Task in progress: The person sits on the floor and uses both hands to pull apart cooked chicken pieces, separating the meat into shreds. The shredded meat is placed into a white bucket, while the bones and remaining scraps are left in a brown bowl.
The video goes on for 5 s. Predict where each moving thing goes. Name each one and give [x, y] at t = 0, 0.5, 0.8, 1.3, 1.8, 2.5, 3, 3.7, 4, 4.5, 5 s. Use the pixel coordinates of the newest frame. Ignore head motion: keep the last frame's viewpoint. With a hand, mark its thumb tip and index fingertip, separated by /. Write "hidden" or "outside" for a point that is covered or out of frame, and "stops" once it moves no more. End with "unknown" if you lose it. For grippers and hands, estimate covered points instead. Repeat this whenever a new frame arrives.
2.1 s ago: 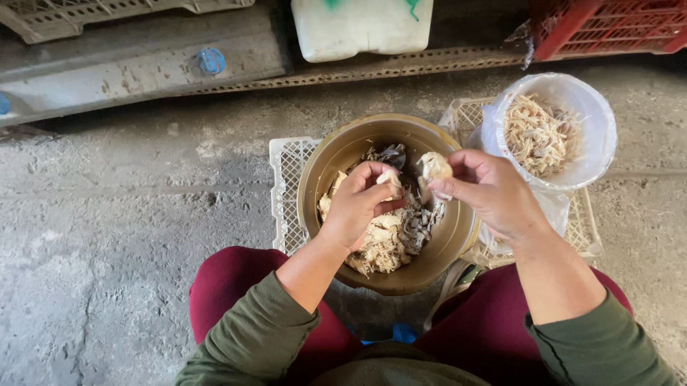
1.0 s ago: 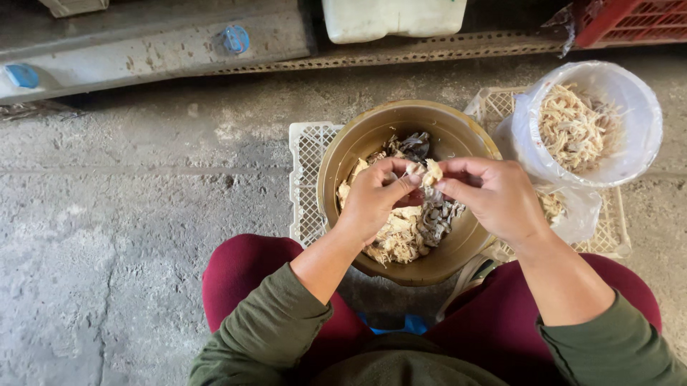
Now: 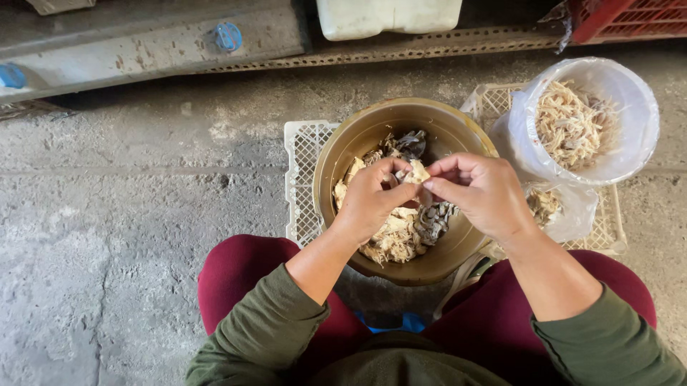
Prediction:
left hand: [416, 186]/[415, 175] [412, 183]/[410, 176] [420, 193]/[417, 188] [411, 194]/[410, 185] [412, 189]/[413, 182] [417, 193]/[415, 189] [417, 192]/[417, 190] [414, 188]/[413, 178] [420, 192]/[415, 189] [413, 189]/[414, 182] [411, 185]/[418, 182]
right hand: [434, 183]/[428, 178] [439, 179]/[434, 169] [434, 180]/[429, 172] [426, 187]/[423, 177] [428, 187]/[424, 182] [427, 192]/[425, 183] [429, 193]/[423, 184] [427, 196]/[423, 181] [425, 201]/[430, 181] [425, 194]/[424, 174] [442, 178]/[440, 171]

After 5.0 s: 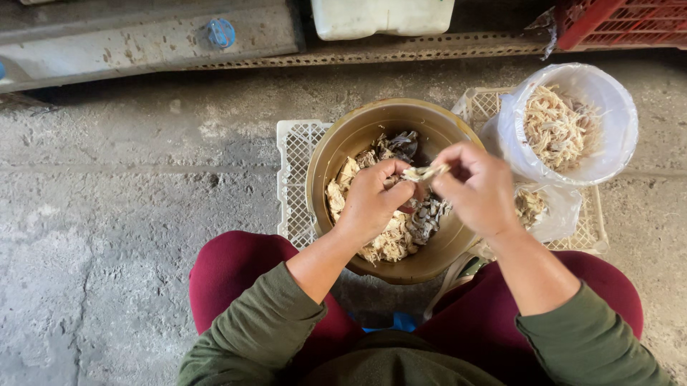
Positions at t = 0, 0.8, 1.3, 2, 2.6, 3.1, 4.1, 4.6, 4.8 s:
left hand: [412, 184]/[418, 181] [413, 187]/[413, 184] [410, 183]/[418, 180] [413, 187]/[410, 176] [408, 181]/[406, 166] [414, 190]/[415, 185] [418, 190]/[417, 183] [419, 191]/[416, 178] [420, 194]/[417, 187]
right hand: [441, 178]/[439, 171] [445, 169]/[439, 159] [439, 187]/[438, 175] [429, 193]/[428, 169] [435, 183]/[426, 167] [429, 193]/[426, 177] [434, 179]/[432, 172] [430, 191]/[425, 181] [431, 194]/[428, 184]

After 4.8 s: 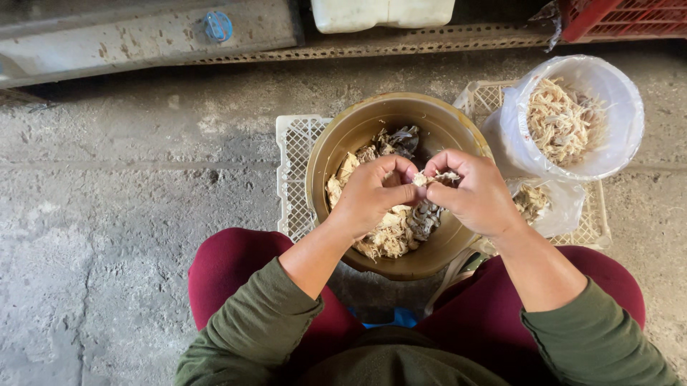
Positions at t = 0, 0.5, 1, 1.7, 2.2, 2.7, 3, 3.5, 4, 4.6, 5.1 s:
pale cooked chicken piece: [420, 179] [421, 169] [424, 174] [422, 169] [414, 169] [418, 174] [422, 172] [405, 200] [387, 193] [396, 197] [404, 189]
handful of chicken shreds: hidden hidden hidden hidden hidden hidden hidden [462, 167] [570, 112] [645, 84] hidden
left hand: [419, 189]/[416, 182] [415, 180]/[411, 169] [417, 179]/[416, 174] [413, 175]/[415, 167] [404, 181]/[407, 172] [414, 183]/[412, 175] [420, 182]/[419, 178] [414, 181]/[421, 181] [381, 207]/[393, 181] [395, 199]/[396, 183] [402, 190]/[403, 178]
right hand: [430, 189]/[428, 179] [439, 173]/[434, 164] [426, 185]/[426, 168] [438, 180]/[432, 165] [443, 172]/[444, 160] [438, 182]/[434, 175] [432, 174]/[428, 168] [453, 182]/[457, 171] [560, 124]/[566, 103] [630, 96]/[656, 80] [652, 77]/[645, 67]

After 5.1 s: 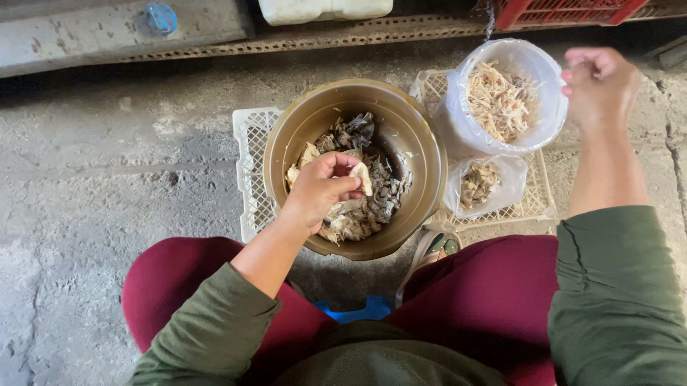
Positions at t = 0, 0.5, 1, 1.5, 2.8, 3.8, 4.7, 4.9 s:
pale cooked chicken piece: [361, 178] [376, 164] [371, 162] [382, 167] [380, 164] [379, 159] [382, 164] [388, 153]
left hand: [358, 179]/[359, 168] [374, 169]/[373, 159] [370, 167]/[369, 157] [373, 175]/[375, 162] [379, 176]/[377, 166] [368, 169]/[373, 161] [372, 172]/[373, 166] [359, 167]/[363, 162]
right hand: [577, 64]/[570, 55] [384, 178]/[383, 161] [408, 148]/[406, 145] [388, 176]/[389, 171] [392, 174]/[389, 166] [397, 158]/[392, 148] [387, 175]/[386, 167] [406, 153]/[398, 149]

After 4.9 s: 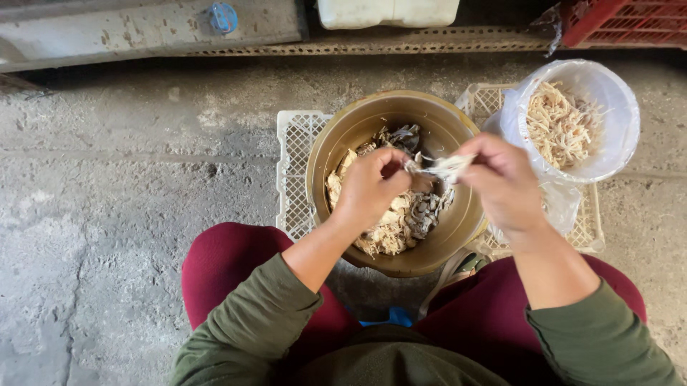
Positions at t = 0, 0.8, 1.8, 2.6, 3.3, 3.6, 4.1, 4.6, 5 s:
cooked chicken chunk: hidden hidden hidden hidden [400, 196] [412, 162] [415, 164] [407, 159] [415, 164]
left hand: [405, 178]/[409, 173] [413, 181]/[413, 177] [411, 181]/[412, 173] [392, 161]/[396, 150] [384, 155]/[388, 148] [401, 176]/[396, 159] [413, 176]/[412, 163] [403, 166]/[403, 156] [413, 179]/[411, 158]
right hand: [459, 170]/[451, 165] [442, 162]/[439, 154] [439, 165]/[443, 158] [581, 105]/[610, 84] [405, 207]/[399, 197] [417, 186]/[410, 176] [428, 181]/[427, 164] [448, 161]/[442, 149] [431, 172]/[426, 154]

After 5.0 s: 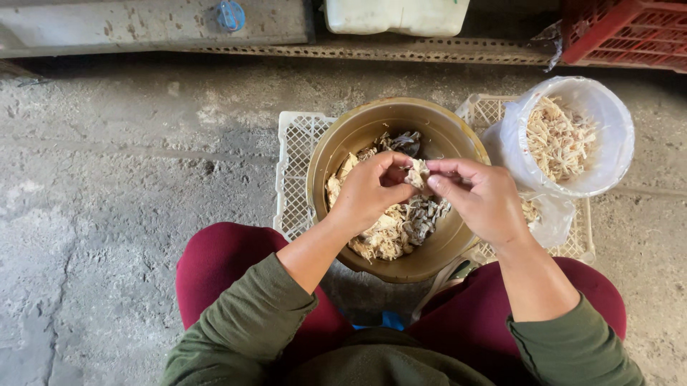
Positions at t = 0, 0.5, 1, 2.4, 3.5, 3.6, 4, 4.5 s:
left hand: [415, 189]/[413, 168] [413, 197]/[417, 177] [414, 191]/[413, 180] [416, 182]/[415, 173] [418, 182]/[421, 174] [414, 179]/[414, 173] [417, 179]/[418, 168] [425, 192]/[425, 183]
right hand: [432, 182]/[428, 164] [427, 194]/[429, 178] [446, 175]/[436, 161] [435, 185]/[432, 165] [434, 181]/[429, 175] [443, 168]/[435, 166] [430, 182]/[429, 169] [433, 189]/[435, 191]

